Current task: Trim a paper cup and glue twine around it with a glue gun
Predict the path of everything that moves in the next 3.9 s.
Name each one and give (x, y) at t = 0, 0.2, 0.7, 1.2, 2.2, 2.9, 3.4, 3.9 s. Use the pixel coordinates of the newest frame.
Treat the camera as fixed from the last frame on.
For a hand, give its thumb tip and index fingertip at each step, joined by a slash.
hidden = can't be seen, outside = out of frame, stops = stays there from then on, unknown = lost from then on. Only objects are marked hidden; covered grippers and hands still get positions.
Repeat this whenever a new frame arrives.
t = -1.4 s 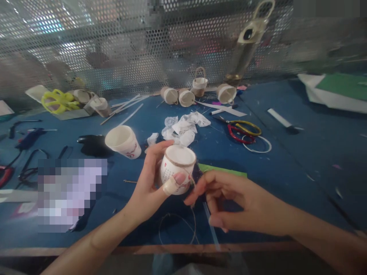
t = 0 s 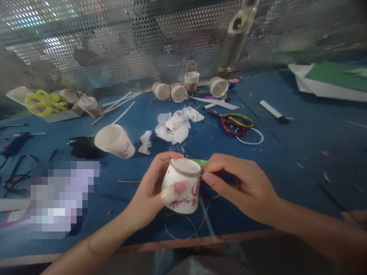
white printed paper cup with twine band: (183, 186) (184, 187) (184, 188) (184, 188) (167, 177) (166, 173) (164, 173) (161, 173)
length of brown twine: (206, 208) (207, 209) (206, 210) (204, 210) (195, 203) (168, 209) (175, 210) (184, 213)
dark blue glue gun with red trigger: hidden hidden hidden hidden (201, 176) (206, 166) (213, 151) (262, 161)
left hand: (184, 184)/(182, 159) (184, 185)/(183, 160) (186, 187)/(184, 163) (186, 187)/(186, 161) (170, 181)/(168, 144) (169, 166)/(169, 150) unknown
right hand: (205, 174)/(208, 185) (205, 174)/(208, 185) (205, 174)/(209, 184) (206, 175)/(208, 183) (207, 169)/(208, 165) (225, 171)/(215, 164) (227, 159)/(224, 150) (226, 163)/(234, 161)

